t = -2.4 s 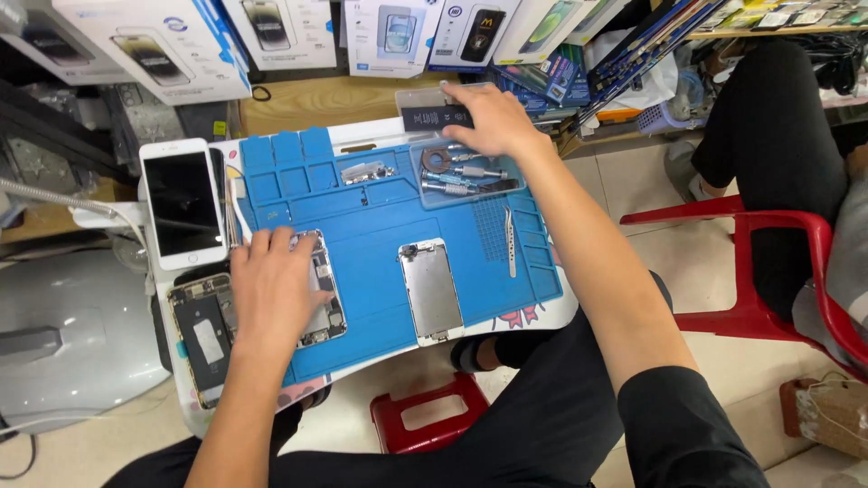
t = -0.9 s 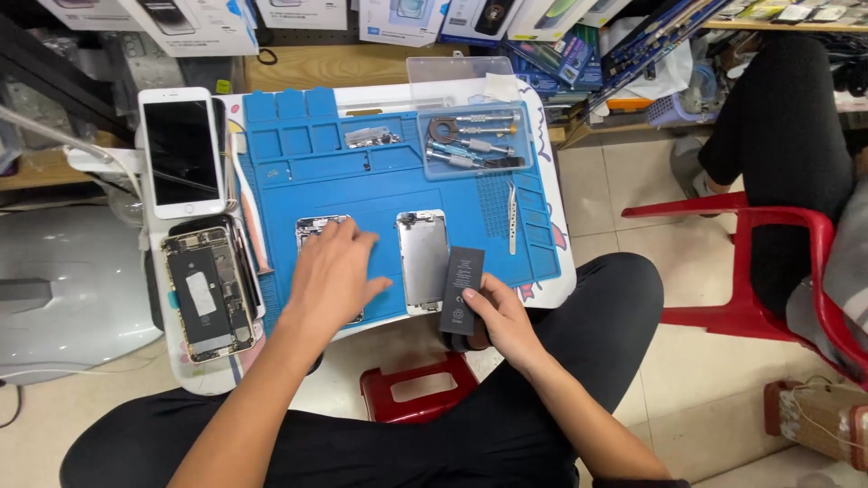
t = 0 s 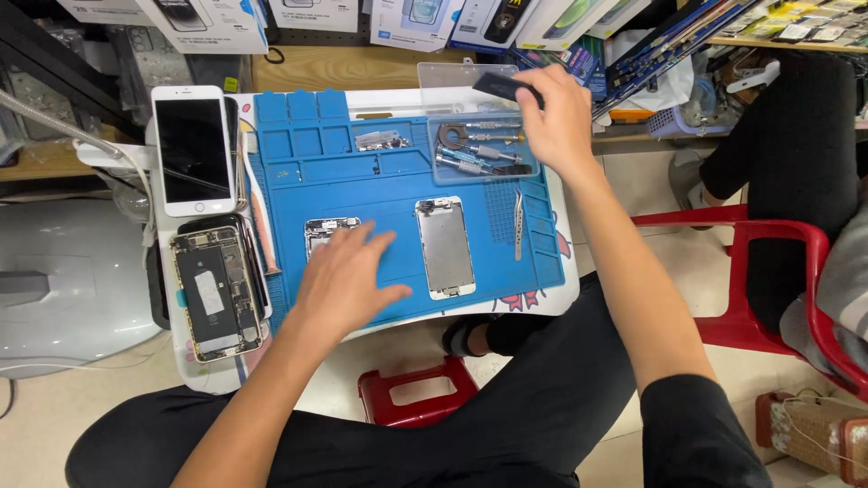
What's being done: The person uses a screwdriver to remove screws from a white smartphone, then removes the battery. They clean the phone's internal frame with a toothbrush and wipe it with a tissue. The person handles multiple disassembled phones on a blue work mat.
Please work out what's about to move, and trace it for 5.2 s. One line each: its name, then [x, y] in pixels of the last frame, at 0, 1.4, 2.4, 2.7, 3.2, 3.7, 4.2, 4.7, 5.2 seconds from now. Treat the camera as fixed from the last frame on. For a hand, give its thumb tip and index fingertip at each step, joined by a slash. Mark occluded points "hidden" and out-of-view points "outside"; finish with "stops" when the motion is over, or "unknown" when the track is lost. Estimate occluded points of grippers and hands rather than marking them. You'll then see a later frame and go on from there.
black phone battery: [507, 89] [456, 103] stops
open silver phone frame: [332, 258] [350, 284] [347, 270] [346, 275] [345, 275] [345, 275] [367, 264] [414, 253] [415, 252]
detached white phone screen: [445, 247] [445, 247] [434, 249] [429, 246] [429, 241] [442, 247] [512, 144] [501, 151] [501, 151]
white and pink toothbrush: [254, 198] [227, 228] [448, 240] [447, 229] [437, 229] [463, 232] [561, 135] [502, 210] [449, 233]
left hand: [409, 293]/[390, 234] [328, 304]/[342, 255] [369, 263]/[331, 218] [365, 253]/[333, 219] [339, 249]/[338, 218] [328, 246]/[327, 217] [348, 229]/[357, 208] [405, 228]/[397, 192] [413, 267]/[395, 204]
right hand: [524, 90]/[514, 78] [250, 210]/[273, 204] [417, 270]/[455, 225] [414, 267]/[458, 224] [451, 269]/[445, 221] [465, 242]/[455, 238] [532, 140]/[534, 136] [509, 217]/[506, 210] [460, 237]/[453, 229]

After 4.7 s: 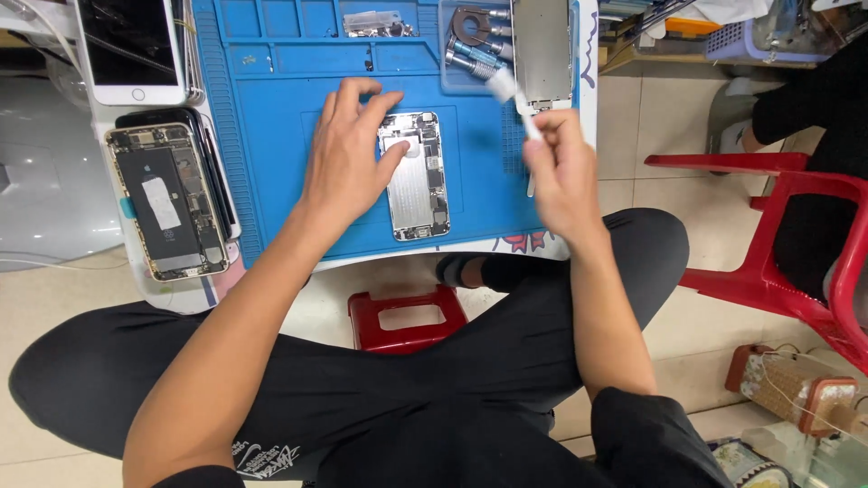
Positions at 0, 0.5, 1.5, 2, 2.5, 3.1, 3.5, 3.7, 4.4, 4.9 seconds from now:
white and pink toothbrush: [530, 131] [467, 156] [465, 138] [439, 138] [443, 135] [435, 142] [435, 149] [436, 146] [480, 184] [481, 160]
left hand: [405, 144]/[397, 96] [412, 192]/[395, 112] [408, 188]/[400, 137] [410, 187]/[386, 143] [410, 187]/[390, 144] [410, 188]/[405, 147] [410, 189]/[405, 153] [410, 188]/[406, 152] [395, 238]/[391, 153] [397, 238]/[383, 151]
right hand: [533, 142]/[531, 133] [470, 162]/[463, 151] [468, 142]/[460, 138] [442, 145]/[434, 138] [447, 141]/[442, 135] [441, 149]/[447, 147] [434, 156]/[442, 157] [435, 152]/[441, 151] [481, 184]/[480, 179] [486, 166]/[487, 164]

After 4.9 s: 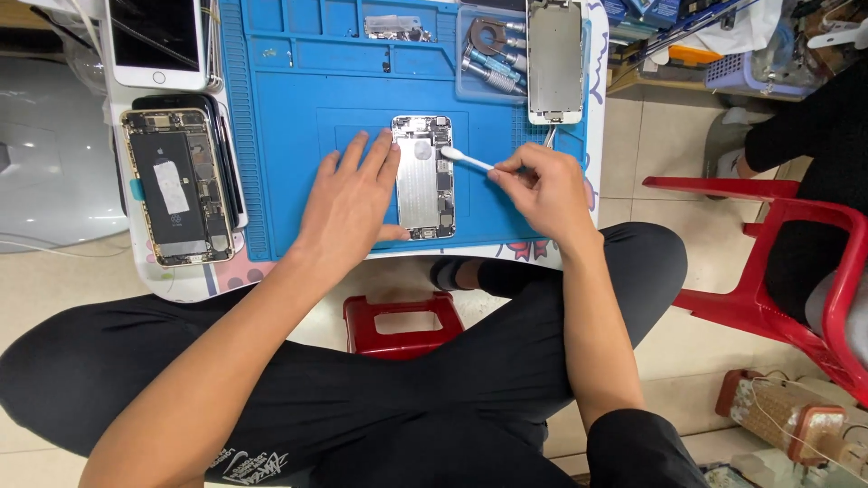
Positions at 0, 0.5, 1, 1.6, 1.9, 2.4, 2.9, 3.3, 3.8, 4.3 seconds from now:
white and pink toothbrush: [490, 168] [491, 165] [496, 198] [482, 212] [469, 231] [502, 163] [511, 176] stops
white tissue: hidden hidden hidden hidden hidden hidden hidden outside outside [458, 212]
left hand: [403, 240]/[395, 153] [403, 242]/[394, 153] [403, 241]/[395, 155] [398, 245]/[392, 146] [398, 243]/[392, 145] [395, 241]/[398, 154] [396, 230]/[395, 157] [393, 220]/[398, 147] [398, 202]/[403, 137] [455, 216]/[449, 214]
right hand: [496, 173]/[497, 171] [497, 168]/[496, 168] [500, 203]/[502, 203] [483, 217]/[491, 220] [465, 237]/[473, 238] [509, 178]/[502, 167] [613, 77]/[622, 62] outside outside [483, 198]/[481, 204]

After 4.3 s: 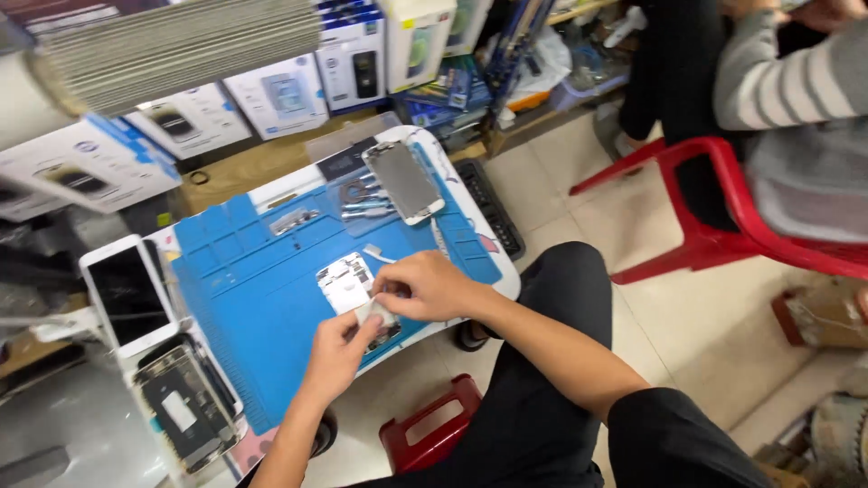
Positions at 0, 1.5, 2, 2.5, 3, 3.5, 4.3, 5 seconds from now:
white tissue: [374, 314] [374, 309] [373, 313] [360, 314] [352, 326] [367, 300] [371, 313] [359, 329]
left hand: [379, 317]/[377, 317] [373, 321]/[354, 355] [368, 319]/[352, 347] [365, 321]/[361, 323] [356, 310]/[363, 325] [357, 309]/[364, 331] [364, 313]/[361, 307] [357, 335]/[347, 322]

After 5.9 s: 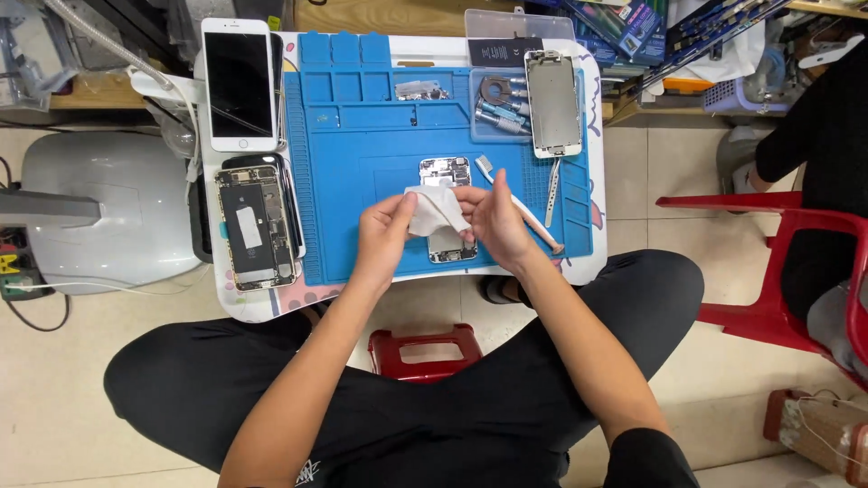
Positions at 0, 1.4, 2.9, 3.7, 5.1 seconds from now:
white tissue: [437, 213] [451, 188] [450, 198] stops
left hand: [413, 197]/[423, 197] [431, 193]/[430, 194] [423, 190]/[421, 181] [424, 198]/[417, 175] [444, 200]/[445, 184]
right hand: [496, 170]/[439, 196] [475, 196]/[480, 177] [477, 189]/[475, 174] [466, 201]/[472, 168] [458, 195]/[451, 179]

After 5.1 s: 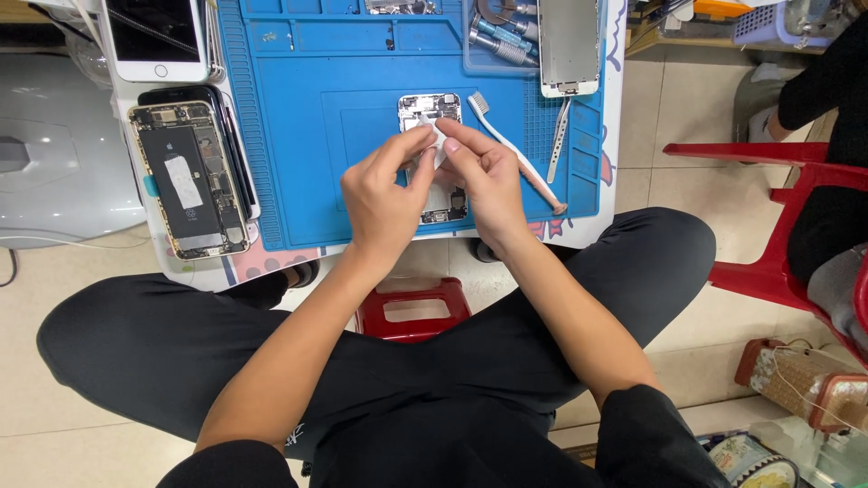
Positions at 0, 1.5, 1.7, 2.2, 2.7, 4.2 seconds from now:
white tissue: [434, 144] [444, 151] [489, 92] [450, 102] [454, 100] [414, 102]
left hand: [430, 146]/[432, 125] [432, 147]/[429, 147] [405, 135]/[399, 119] [426, 166]/[394, 108] stops
right hand: [448, 139]/[440, 117] [432, 156]/[425, 148] [476, 96]/[469, 95] [459, 117]/[448, 100] [454, 120]/[448, 103] [432, 117]/[417, 108]

